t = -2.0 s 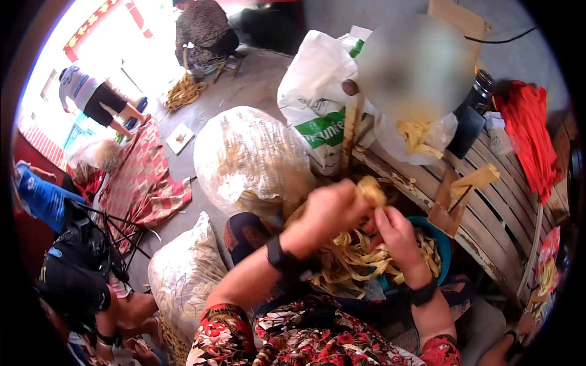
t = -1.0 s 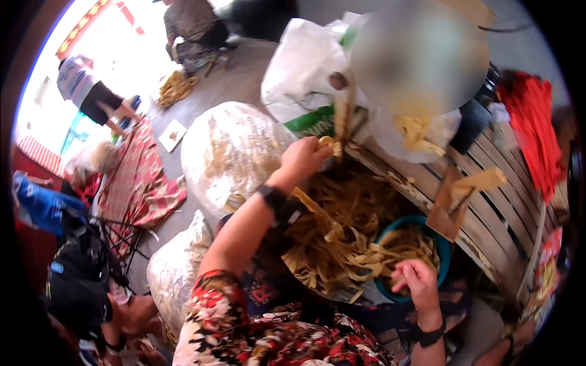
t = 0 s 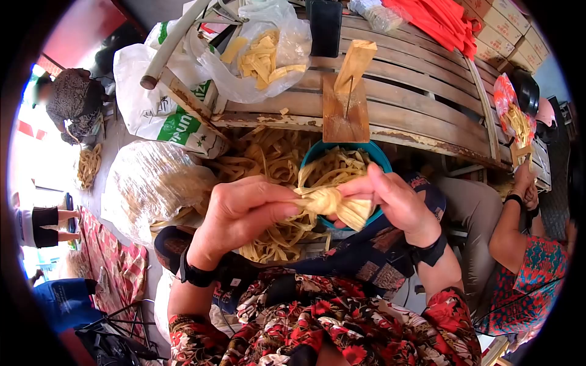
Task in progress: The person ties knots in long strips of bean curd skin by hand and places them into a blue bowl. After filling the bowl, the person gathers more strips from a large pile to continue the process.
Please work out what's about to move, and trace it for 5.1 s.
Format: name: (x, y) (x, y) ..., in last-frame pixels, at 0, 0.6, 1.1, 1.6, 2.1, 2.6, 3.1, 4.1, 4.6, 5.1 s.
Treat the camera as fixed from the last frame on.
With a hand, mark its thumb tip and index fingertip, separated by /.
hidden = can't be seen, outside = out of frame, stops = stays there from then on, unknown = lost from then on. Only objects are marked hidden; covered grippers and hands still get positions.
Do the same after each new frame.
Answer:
long yellow bean curd skin strip: (325, 201) (331, 165) (347, 138) (361, 157) (357, 136) (335, 104) (368, 130) (348, 185) (345, 195) (354, 180)
left hand: (292, 214)/(295, 199) (315, 169)/(311, 157) (356, 147)/(358, 119) (348, 160)/(346, 164) (350, 139)/(347, 134) (330, 107)/(322, 108) (335, 157)/(339, 155) (338, 183)/(346, 157) (336, 184)/(346, 192) (363, 198)/(357, 184)
right hand: (365, 171)/(332, 191) (351, 171)/(348, 189) (365, 127)/(364, 159) (379, 146)/(378, 174) (358, 139)/(356, 137) (360, 104)/(369, 110) (413, 109)/(400, 118) (369, 188)/(357, 154) (368, 191)/(354, 168) (360, 184)/(361, 199)

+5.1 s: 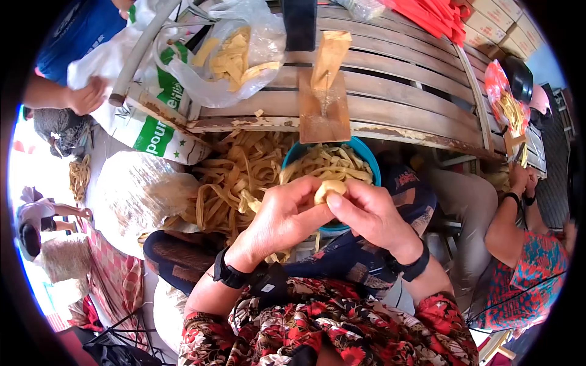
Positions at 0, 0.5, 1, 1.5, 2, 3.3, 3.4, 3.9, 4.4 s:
long yellow bean curd skin strip: (329, 190) (336, 201) (322, 126) (330, 110) (346, 213) (316, 194) (320, 203) (327, 183) (323, 123)
left hand: (339, 211)/(333, 192) (316, 208)/(318, 195) (306, 126)/(301, 126) (323, 113)/(319, 122) (339, 186)/(338, 180) (321, 209)/(321, 207) (320, 220)/(324, 204) (303, 190)/(302, 178) (305, 123)/(301, 125)
right hand: (334, 196)/(338, 209) (346, 187)/(331, 205) (339, 129)/(345, 135) (333, 116)/(336, 113) (372, 219)/(369, 201) (331, 202)/(339, 210) (337, 206)/(342, 223) (343, 178)/(333, 203) (338, 120)/(339, 130)

